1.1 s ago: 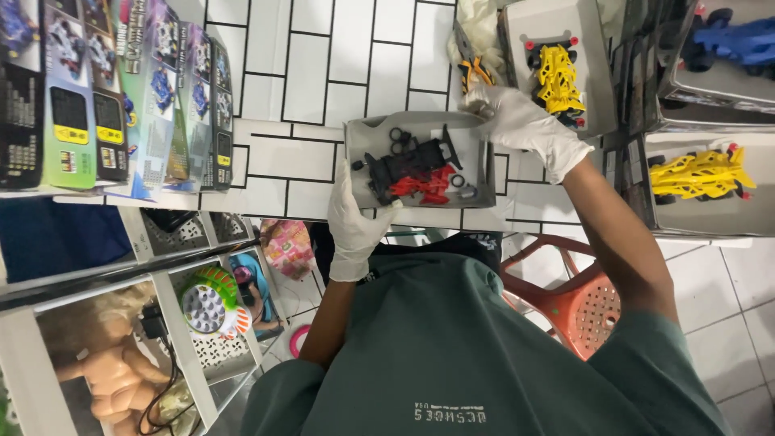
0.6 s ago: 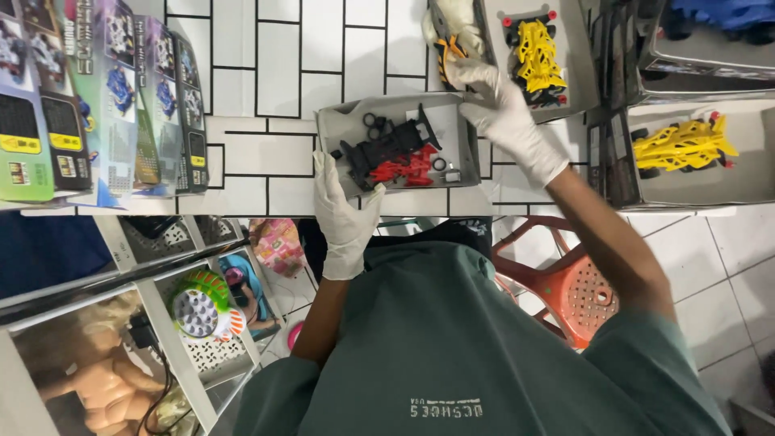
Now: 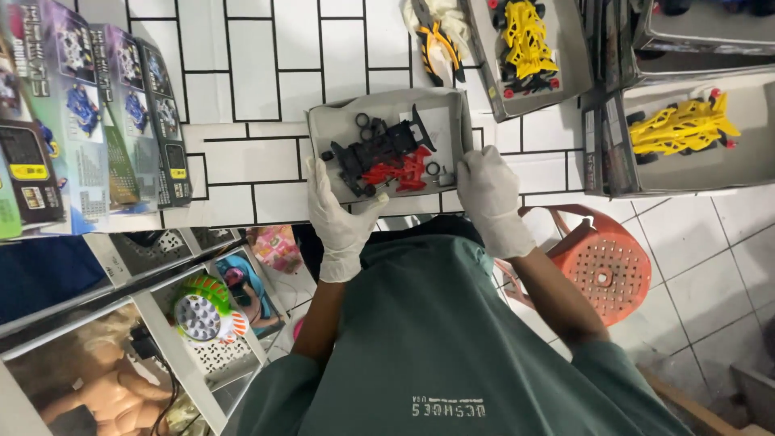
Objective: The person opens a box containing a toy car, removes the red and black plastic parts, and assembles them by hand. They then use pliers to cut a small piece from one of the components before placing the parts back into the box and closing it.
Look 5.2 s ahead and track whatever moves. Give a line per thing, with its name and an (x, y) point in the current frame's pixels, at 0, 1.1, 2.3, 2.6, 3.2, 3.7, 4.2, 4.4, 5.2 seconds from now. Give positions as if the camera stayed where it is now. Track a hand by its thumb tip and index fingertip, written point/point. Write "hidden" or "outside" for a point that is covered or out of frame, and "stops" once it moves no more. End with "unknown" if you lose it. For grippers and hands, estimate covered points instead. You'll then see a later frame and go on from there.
gray cardboard box tray with red and black toy car parts: (390, 145) (416, 124) (362, 94) (362, 94) hidden hidden hidden hidden hidden
box lid printed with a blue race car: hidden (310, 156) (389, 158) (382, 162) (372, 124) (375, 118) (369, 120) (370, 122) (355, 115)
left hand: (388, 190)/(319, 160) (375, 211)/(293, 172) (311, 177)/(304, 144) (335, 181)/(301, 148) (321, 152)/(301, 135) (334, 196)/(277, 155) (316, 179)/(277, 153) (315, 171)/(284, 149) (296, 80)/(267, 66)
right hand: (466, 165)/(468, 164) (521, 147)/(511, 86) (485, 139)/(458, 115) (454, 144)/(467, 105) (438, 110)/(447, 96) (436, 109)/(441, 103) (442, 106)/(448, 100) (435, 109)/(448, 86) (402, 167)/(392, 126)

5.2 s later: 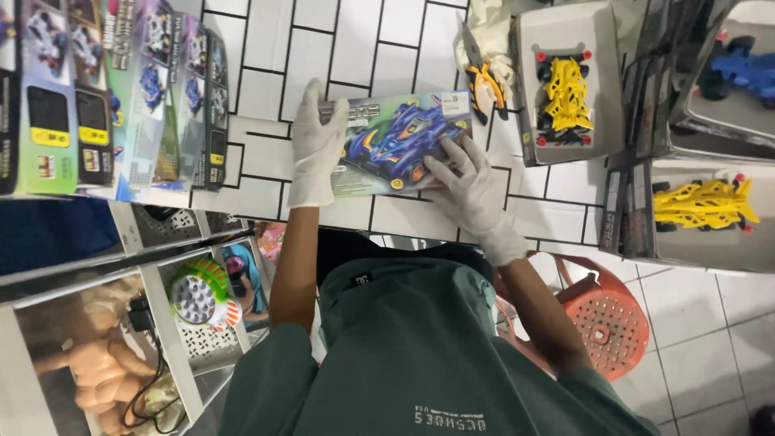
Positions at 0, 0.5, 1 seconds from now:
box lid printed with a blue race car: (395, 144) outside outside
left hand: (346, 103)/(321, 85) (361, 157)/(329, 134) (369, 178)/(344, 146)
right hand: (427, 199)/(426, 159) (345, 38)/(348, 3) (522, 170)/(550, 149)

